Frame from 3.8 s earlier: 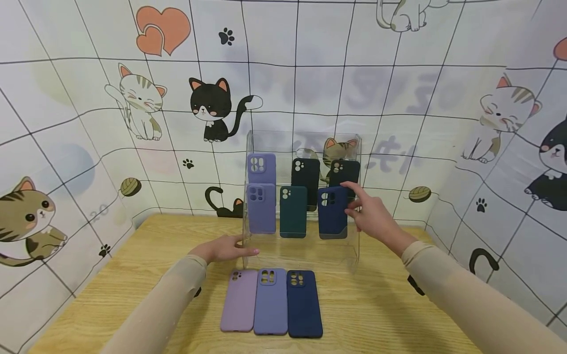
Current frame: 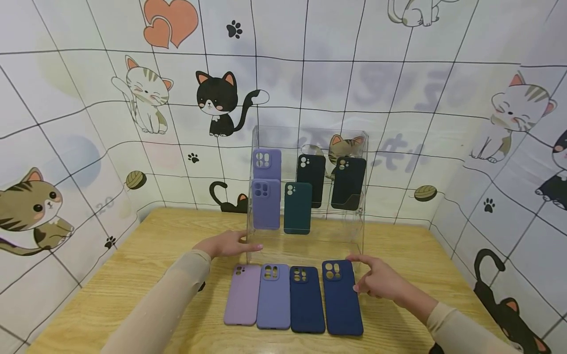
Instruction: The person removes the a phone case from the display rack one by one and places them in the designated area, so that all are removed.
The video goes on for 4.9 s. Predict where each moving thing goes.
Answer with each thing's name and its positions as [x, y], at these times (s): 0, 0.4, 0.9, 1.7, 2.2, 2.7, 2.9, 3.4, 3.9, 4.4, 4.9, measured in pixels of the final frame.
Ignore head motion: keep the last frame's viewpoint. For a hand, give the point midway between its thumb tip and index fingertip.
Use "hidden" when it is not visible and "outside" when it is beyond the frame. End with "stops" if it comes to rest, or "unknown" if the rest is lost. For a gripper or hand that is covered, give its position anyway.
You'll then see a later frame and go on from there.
right hand: [354, 274] [354, 277] [354, 282] [354, 289] [352, 271] [348, 231] [342, 216] [322, 198] [311, 191] [311, 195] [310, 197]

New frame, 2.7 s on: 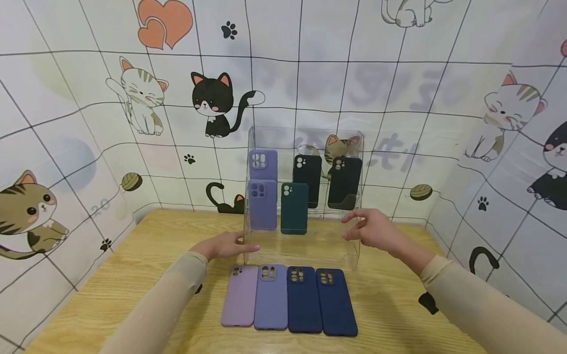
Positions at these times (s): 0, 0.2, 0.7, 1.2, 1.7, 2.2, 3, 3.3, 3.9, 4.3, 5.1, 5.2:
dark green phone case: [294, 208] [294, 208] [294, 208] [294, 208] [295, 208] [294, 209] [294, 210] [294, 209] [296, 208] [308, 198] [361, 240] [366, 248]
right hand: [345, 231] [338, 216] [319, 198] [307, 191] [307, 195] [307, 197] [307, 197] [307, 196] [310, 194] [323, 184] [372, 221] [378, 229]

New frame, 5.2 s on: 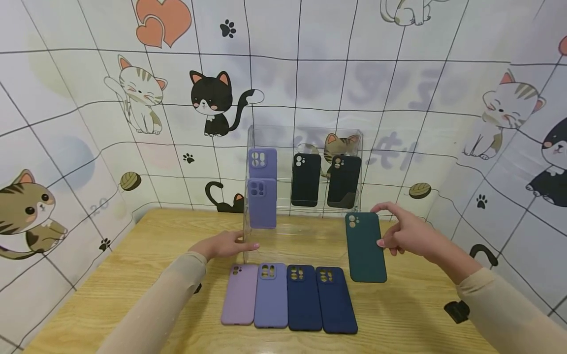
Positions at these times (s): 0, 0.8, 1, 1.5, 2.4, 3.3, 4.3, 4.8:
dark green phone case: [366, 247] [374, 295] [372, 298] [369, 301] [367, 304] stops
right hand: [377, 227] [380, 273] [378, 277] [376, 281] [373, 285] [373, 286] [369, 279] [358, 266]

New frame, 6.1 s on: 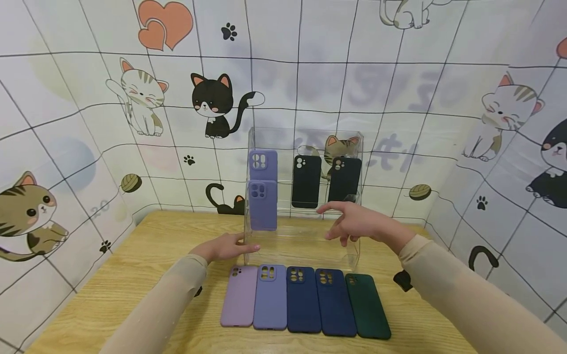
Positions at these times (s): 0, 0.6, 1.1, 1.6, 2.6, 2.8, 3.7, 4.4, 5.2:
lavender phone case: [263, 206] [263, 206] [263, 206] [263, 206] [260, 210] [262, 209] [271, 204] [302, 216] [389, 231]
right hand: [324, 224] [310, 213] [300, 196] [290, 191] [272, 200] [270, 195] [281, 191] [318, 201] [409, 209]

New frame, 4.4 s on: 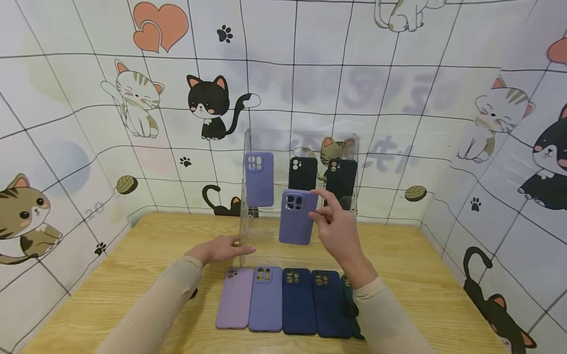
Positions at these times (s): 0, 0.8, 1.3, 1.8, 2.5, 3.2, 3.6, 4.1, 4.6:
lavender phone case: [298, 217] [384, 232] [398, 279] [400, 303] [398, 306] stops
right hand: [314, 202] [404, 210] [409, 254] [403, 277] [400, 281] [400, 287] [400, 285] [385, 228] [363, 182]

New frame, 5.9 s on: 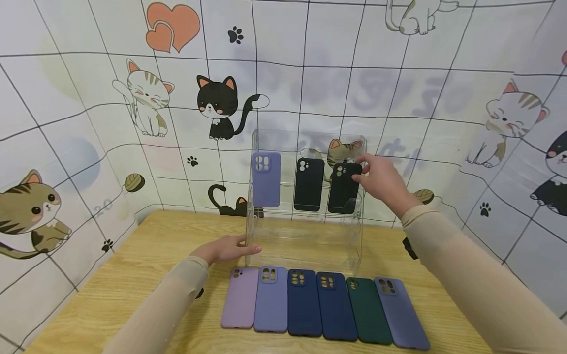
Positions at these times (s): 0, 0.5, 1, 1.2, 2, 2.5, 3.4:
black phone case: [345, 188] [341, 189] [342, 189] [341, 190] [346, 183] [351, 173] [382, 189]
right hand: [358, 170] [354, 172] [356, 173] [357, 174] [361, 168] [369, 159] [402, 169]

